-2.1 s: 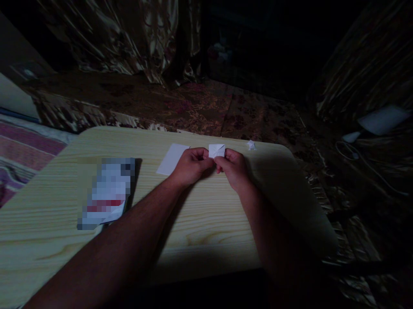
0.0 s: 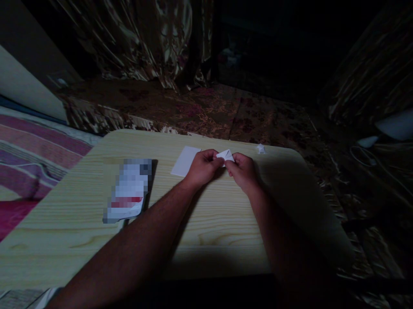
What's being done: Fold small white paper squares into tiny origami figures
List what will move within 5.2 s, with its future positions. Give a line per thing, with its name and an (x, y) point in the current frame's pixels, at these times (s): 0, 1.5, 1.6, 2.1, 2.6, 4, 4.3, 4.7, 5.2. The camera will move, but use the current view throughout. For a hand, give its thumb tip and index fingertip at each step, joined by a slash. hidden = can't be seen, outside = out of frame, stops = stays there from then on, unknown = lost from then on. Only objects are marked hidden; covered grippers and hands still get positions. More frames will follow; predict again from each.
small folded white paper: (225, 156) (222, 148) (223, 149) (224, 151) (223, 154) (222, 150) (222, 150) (221, 155) (220, 153)
right hand: (227, 162)/(228, 165) (227, 159)/(229, 159) (227, 159)/(228, 158) (230, 155)/(231, 155) (230, 158)/(229, 157) stops

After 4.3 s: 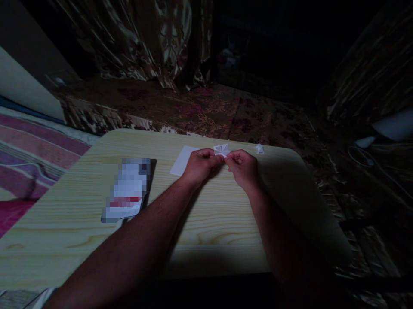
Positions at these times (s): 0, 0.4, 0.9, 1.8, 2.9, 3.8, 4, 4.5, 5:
small folded white paper: (221, 150) (220, 155) (219, 153) (221, 157) (218, 163) (219, 161) stops
left hand: (224, 157)/(219, 161) (223, 162)/(219, 164) (224, 161)/(221, 164) (224, 160)/(223, 163) (222, 165)/(222, 166) (224, 163)/(223, 163) stops
right hand: (227, 158)/(228, 158) (228, 162)/(227, 162) (227, 159)/(227, 159) (229, 162)/(225, 164) (225, 166)/(223, 166) (224, 161)/(225, 165) stops

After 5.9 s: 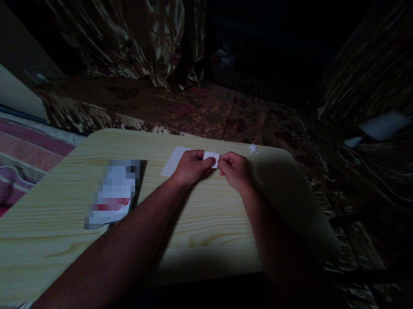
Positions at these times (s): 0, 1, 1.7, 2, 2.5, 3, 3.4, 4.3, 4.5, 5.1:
small folded white paper: (212, 159) (213, 161) (212, 160) (212, 162) (214, 161) (214, 163) (214, 158) (218, 170) (213, 169) (213, 161)
left hand: (216, 160)/(213, 164) (216, 163)/(213, 165) (217, 165)/(216, 165) (217, 167)/(215, 167) (218, 167)/(217, 166) (218, 168)/(216, 169) (217, 164)/(215, 164) (218, 163)/(215, 158) (215, 159)/(212, 151) (215, 163)/(213, 156)

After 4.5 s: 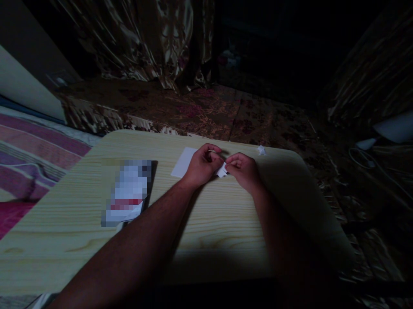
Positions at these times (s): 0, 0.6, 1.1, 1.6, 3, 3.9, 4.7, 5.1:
small folded white paper: (222, 170) (222, 162) (222, 164) (220, 159) stops
left hand: (224, 160)/(221, 152) (224, 164)/(222, 157) (225, 169)/(225, 158) (225, 165)/(223, 152) (226, 165)/(225, 165) (224, 165)/(222, 166) (224, 162)/(223, 166) (224, 160)/(220, 166)

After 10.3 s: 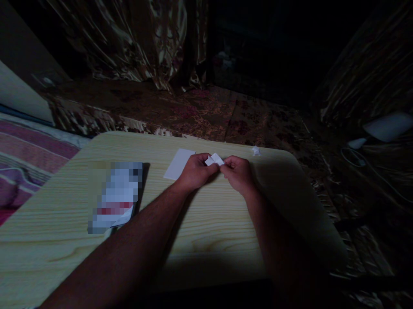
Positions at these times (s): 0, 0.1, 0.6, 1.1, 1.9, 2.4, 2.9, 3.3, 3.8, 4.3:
left hand: (220, 166)/(217, 166) (220, 166)/(217, 166) (219, 165)/(216, 164) (219, 164)/(219, 162) (219, 163)/(217, 161) (219, 166)/(219, 162) (219, 164)/(216, 157) (218, 162)/(214, 155) stops

